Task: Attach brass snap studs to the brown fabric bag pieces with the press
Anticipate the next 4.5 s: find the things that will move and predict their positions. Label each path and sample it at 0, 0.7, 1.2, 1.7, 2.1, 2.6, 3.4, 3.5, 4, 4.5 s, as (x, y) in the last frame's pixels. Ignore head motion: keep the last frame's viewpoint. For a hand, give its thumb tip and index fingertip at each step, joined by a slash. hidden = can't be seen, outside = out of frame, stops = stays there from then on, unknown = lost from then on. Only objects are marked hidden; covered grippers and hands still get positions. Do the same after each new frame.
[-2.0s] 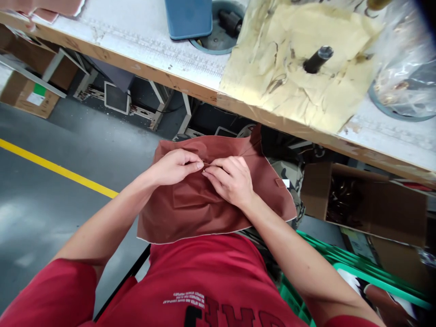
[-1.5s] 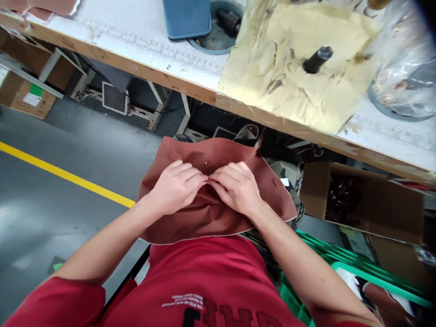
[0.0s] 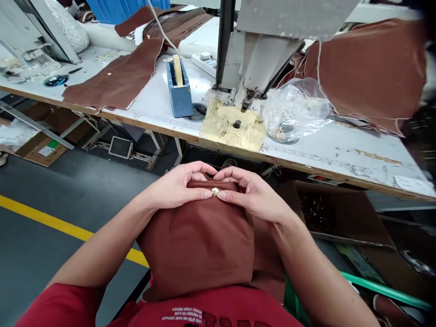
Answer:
brown fabric bag piece: (201, 241) (210, 259) (212, 265) (211, 265) (210, 262) (208, 259) (208, 252) (208, 250) (205, 246) (202, 237)
brass snap stud: (215, 192) (223, 203) (224, 207) (223, 208) (221, 206) (218, 205) (214, 203) (213, 201) (211, 200) (204, 194)
left hand: (216, 196)/(218, 178) (226, 212)/(229, 185) (225, 208)/(226, 188) (224, 209)/(225, 189) (223, 208)/(224, 191) (221, 206)/(222, 191) (210, 206)/(213, 192) (208, 205)/(211, 194) (212, 203)/(212, 189) (201, 192)/(200, 191)
right hand: (219, 195)/(214, 182) (228, 203)/(222, 189) (227, 214)/(220, 192) (227, 213)/(219, 192) (225, 212)/(217, 192) (221, 210)/(214, 193) (222, 210)/(211, 189) (221, 208)/(211, 187) (215, 206)/(204, 183) (214, 200)/(209, 176)

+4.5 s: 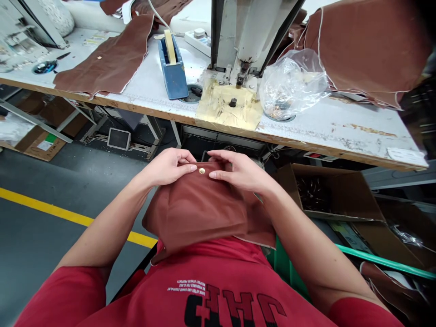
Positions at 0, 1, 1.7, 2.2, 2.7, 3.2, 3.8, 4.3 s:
brown fabric bag piece: (201, 209) (211, 185) (233, 149) (231, 150) (213, 163) (206, 153) (197, 149) (199, 155)
brass snap stud: (202, 171) hidden hidden hidden hidden (184, 141) (185, 151) (181, 145)
left hand: (199, 168)/(198, 169) (205, 154)/(208, 156) (230, 92)/(224, 100) (229, 96)/(224, 103) (213, 131)/(215, 140) (184, 137)/(183, 143) (184, 148)/(182, 154) (178, 141)/(181, 147)
right hand: (211, 175)/(206, 154) (219, 157)/(214, 156) (246, 94)/(240, 102) (244, 97)/(239, 105) (214, 137)/(210, 138) (172, 58)/(174, 66) (170, 61)/(175, 71) (176, 77)/(181, 88)

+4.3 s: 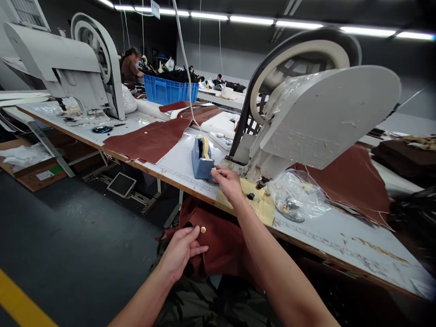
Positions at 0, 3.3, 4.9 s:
brown fabric bag piece: (218, 243) (163, 138) (163, 138)
brown fabric bag piece: (351, 182) (351, 182) (356, 172)
left hand: (202, 226)/(202, 232) (217, 268)/(214, 272) unknown
right hand: (211, 171)/(211, 177) (293, 198)/(287, 197) (332, 188)/(338, 191)

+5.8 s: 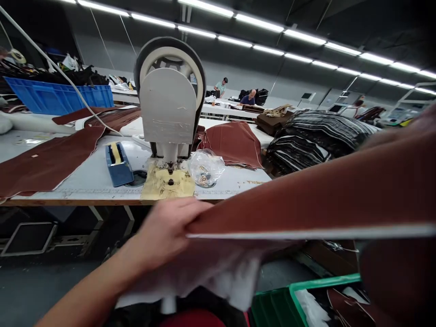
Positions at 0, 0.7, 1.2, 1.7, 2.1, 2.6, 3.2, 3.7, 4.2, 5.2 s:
brown fabric bag piece: (293, 204) (169, 268) (157, 282) (137, 278) (136, 279) (146, 259) (146, 256) (142, 267) (128, 326) outside
brass snap stud: hidden hidden hidden hidden hidden hidden hidden (144, 245) (147, 258) (150, 277)
left hand: (194, 231)/(210, 222) (135, 269)/(134, 256) (142, 254)/(138, 257) (139, 244)/(130, 257) (143, 253)/(139, 260) (138, 273)/(144, 266) (135, 284)/(144, 274) (141, 251)/(145, 243) (147, 260)/(150, 243) (151, 280)/(154, 257)

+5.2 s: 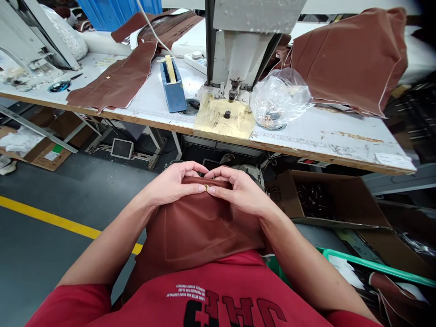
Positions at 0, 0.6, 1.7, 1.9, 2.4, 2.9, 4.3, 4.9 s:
brown fabric bag piece: (201, 227) (201, 230) (199, 229) (199, 229) (199, 230) (198, 230) (198, 228) (170, 195)
brass snap stud: (206, 188) (206, 191) (204, 191) (205, 191) (203, 191) (203, 193) (201, 190) (176, 147)
left hand: (208, 190)/(209, 176) (206, 188)/(210, 177) (207, 194)/(208, 178) (207, 193)/(208, 178) (205, 194)/(207, 179) (201, 193)/(205, 178) (197, 190)/(199, 178) (176, 148)/(173, 151)
right hand: (209, 190)/(204, 180) (209, 195)/(203, 181) (207, 192)/(202, 180) (207, 192)/(202, 180) (206, 193)/(201, 181) (207, 196)/(200, 180) (209, 194)/(201, 178) (192, 163)/(193, 149)

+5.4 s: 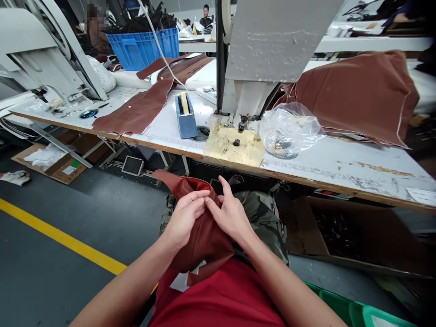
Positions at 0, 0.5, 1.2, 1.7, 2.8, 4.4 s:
brown fabric bag piece: (203, 232) (225, 206) (243, 177) (243, 177) (209, 198) (204, 199)
left hand: (204, 198)/(209, 192) (225, 164)/(223, 171) (233, 135)/(228, 141) (233, 137)/(228, 142) (186, 186)/(190, 190) (185, 183)/(188, 190)
right hand: (208, 198)/(221, 175) (238, 173)/(236, 175) (246, 138)/(247, 148) (245, 140)/(245, 148) (190, 120)/(190, 122) (184, 118)/(188, 127)

